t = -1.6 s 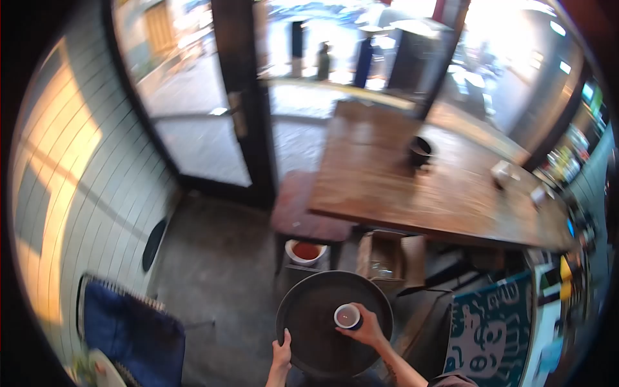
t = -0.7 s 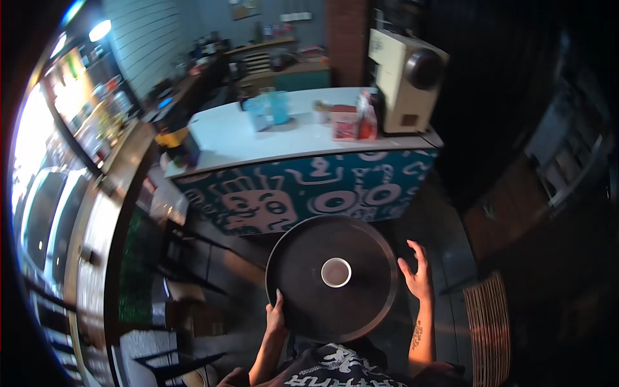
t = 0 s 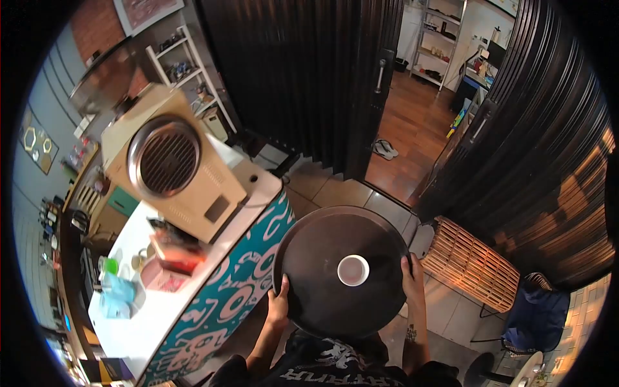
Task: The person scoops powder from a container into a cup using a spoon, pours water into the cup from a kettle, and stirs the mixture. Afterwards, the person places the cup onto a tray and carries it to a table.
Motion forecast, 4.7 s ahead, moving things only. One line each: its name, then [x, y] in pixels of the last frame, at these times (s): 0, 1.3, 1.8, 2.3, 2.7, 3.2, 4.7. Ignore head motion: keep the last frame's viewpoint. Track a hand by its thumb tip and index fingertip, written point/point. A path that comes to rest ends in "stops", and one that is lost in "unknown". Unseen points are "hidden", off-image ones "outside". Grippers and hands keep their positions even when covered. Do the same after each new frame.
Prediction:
round dark serving tray: [341, 272] [291, 90] [243, 88] [193, 100] [158, 118] [134, 145] [119, 164]
teal cup with white interior: [353, 271] [297, 79] [245, 78] [191, 90] [155, 109] [130, 138] [112, 155]
left hand: [284, 276]/[287, 281] [264, 100]/[270, 110] [225, 101]/[232, 103] [184, 113]/[191, 115] [150, 132]/[156, 132] [127, 157]/[133, 158] [113, 176]/[115, 185]
right hand: [403, 256]/[405, 252] [319, 73]/[319, 78] [260, 70]/[264, 73] [198, 82]/[201, 85] [163, 101]/[165, 104] [138, 129]/[140, 132] [115, 161]/[116, 156]

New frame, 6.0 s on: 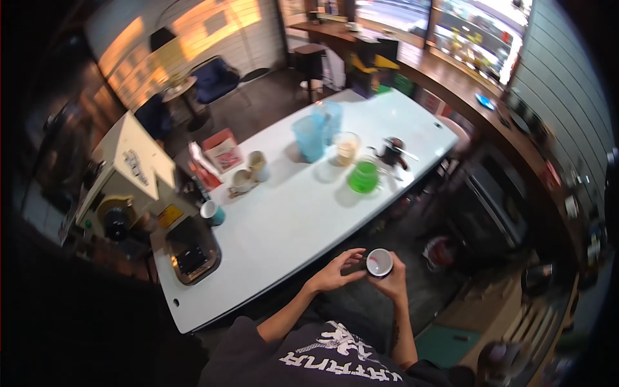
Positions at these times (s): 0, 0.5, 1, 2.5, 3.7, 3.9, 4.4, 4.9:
teal cup with white interior: [379, 263] [277, 231] [234, 234] [216, 229] stops
beige mug with ornate handle: [243, 182] [243, 182] [243, 182] [243, 182] [254, 198] [261, 208] [265, 217] [265, 217]
beige mug with slim handle: [258, 164] [258, 164] [258, 164] [258, 164] [275, 192] [282, 200] [286, 205] [286, 205]
left hand: [364, 276]/[365, 252] [285, 242]/[265, 225] [242, 236]/[219, 230] [237, 201]/[218, 195] [270, 213]/[266, 212] [276, 227]/[272, 224] [266, 240]/[263, 234] [294, 216]/[274, 189]
right hand: [367, 272]/[377, 257] [278, 245]/[274, 225] [240, 245]/[233, 228] [250, 186]/[253, 177] [284, 209]/[287, 206] [292, 218]/[295, 215] [302, 230]/[304, 225] [333, 236]/[335, 236]

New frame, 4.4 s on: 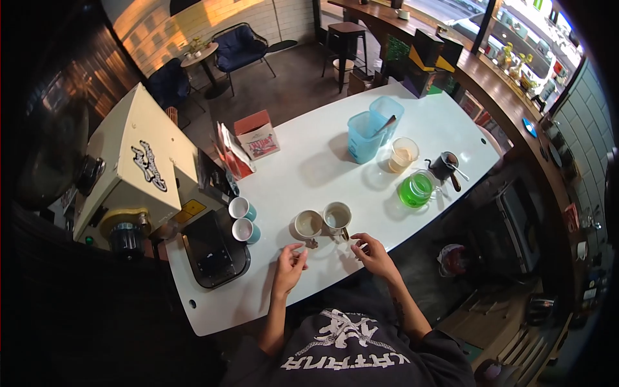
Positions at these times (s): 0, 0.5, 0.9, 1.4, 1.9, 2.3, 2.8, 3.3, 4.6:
beige mug with slim handle: [337, 217] [337, 217] [343, 212] [360, 202] [371, 193] [376, 191] stops
translucent blue powder container: [365, 136] [365, 136] [365, 136] [365, 136] [365, 136] [365, 136] [365, 136] [364, 134] [373, 152]
large spoon with dark handle: [384, 127] [384, 127] [384, 127] [384, 127] [384, 127] [384, 127] [384, 127] [385, 127] [391, 146]
left hand: [308, 254]/[303, 244] [348, 234]/[326, 199] [358, 222]/[337, 192] [372, 212]/[355, 185] [385, 201]/[369, 180] [389, 199]/[372, 179] [381, 167]/[356, 150] [380, 141]/[349, 113] [386, 165]/[367, 134]
right hand: [352, 247]/[352, 240] [384, 257]/[383, 255] [399, 258]/[397, 256] [409, 241]/[405, 241] [434, 205]/[445, 190] [424, 197]/[443, 176] [424, 198]/[438, 180] [436, 188]/[442, 175] [397, 149]/[394, 145]

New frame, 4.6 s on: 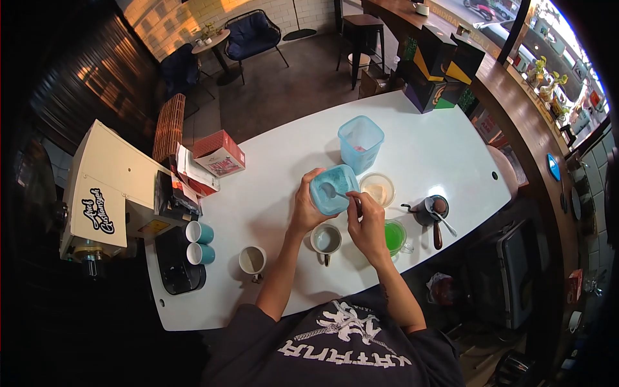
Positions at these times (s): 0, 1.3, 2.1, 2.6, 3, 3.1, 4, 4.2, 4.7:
large spoon with dark handle: [342, 195] [340, 191] [345, 192] [343, 193] [347, 191] [345, 196] [355, 192] [353, 199] [353, 193]
right hand: [350, 200]/[347, 193] [346, 197]/[344, 193] [348, 200]/[344, 189] [350, 198]/[346, 194] [347, 208]/[347, 199] [344, 210]/[344, 203] [359, 207]/[358, 200] [355, 209]/[357, 203] [360, 205]/[360, 198]

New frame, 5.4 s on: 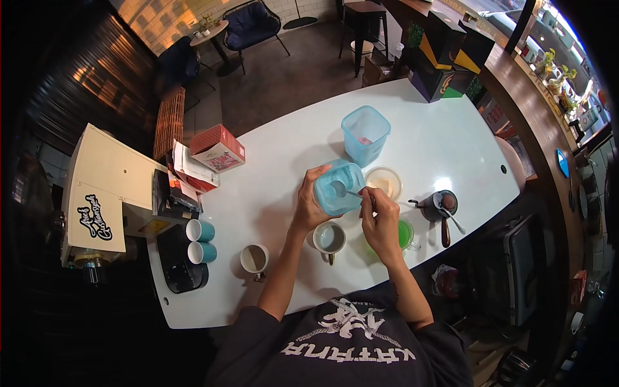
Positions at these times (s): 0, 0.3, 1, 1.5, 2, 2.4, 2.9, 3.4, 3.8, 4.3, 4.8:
translucent blue powder container: [339, 188] [339, 187] [340, 186] [338, 176] [338, 174] [335, 165] stops
large spoon with dark handle: [352, 193] [353, 195] [357, 192] [362, 190] [362, 189] [368, 175] [378, 174] [373, 227] [362, 233] [381, 200] [362, 171]
left hand: [346, 210]/[328, 167] [347, 210]/[327, 167] [348, 208]/[329, 164] [348, 201]/[325, 154] [347, 198]/[323, 152] [347, 189]/[317, 142] [330, 196]/[291, 154] [339, 260]/[314, 214] [344, 252]/[326, 219] [342, 251]/[328, 219] [339, 247]/[326, 215]
right hand: [364, 194]/[361, 193] [366, 193]/[361, 196] [378, 190]/[369, 195] [390, 189]/[378, 191] [392, 189]/[379, 191] [411, 180]/[396, 181] [428, 182]/[412, 182] [421, 225]/[405, 227] [395, 242]/[385, 243] [437, 216]/[419, 212] [402, 186]/[384, 183]

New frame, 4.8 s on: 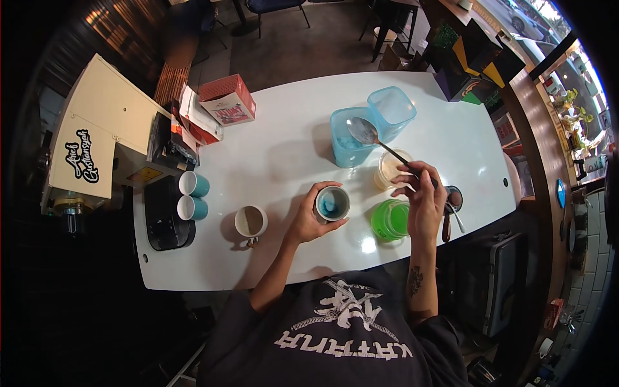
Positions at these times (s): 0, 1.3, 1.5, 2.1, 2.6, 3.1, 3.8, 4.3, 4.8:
beige mug with slim handle: [332, 203] [334, 203] [334, 203] [339, 200] stops
large spoon with dark handle: [385, 148] [366, 144] stops
small silver spoon: [458, 219] [458, 219] [458, 219] [448, 214] [449, 212] [432, 227] [405, 225] stops
left hand: [346, 221]/[338, 186] [330, 233]/[305, 186] [347, 223]/[326, 178] [356, 212]/[341, 175] [362, 212]/[348, 177] [361, 212]/[349, 179] [361, 212]/[349, 181] [363, 213]/[349, 179] [360, 211]/[344, 176]
right hand: [428, 170]/[409, 164] [462, 194]/[468, 178] [464, 216]/[472, 203] [456, 224]/[459, 224] [457, 225]/[456, 230] [441, 238]/[434, 246] [412, 242]/[412, 244] [446, 230]/[462, 212] [441, 222]/[462, 195]

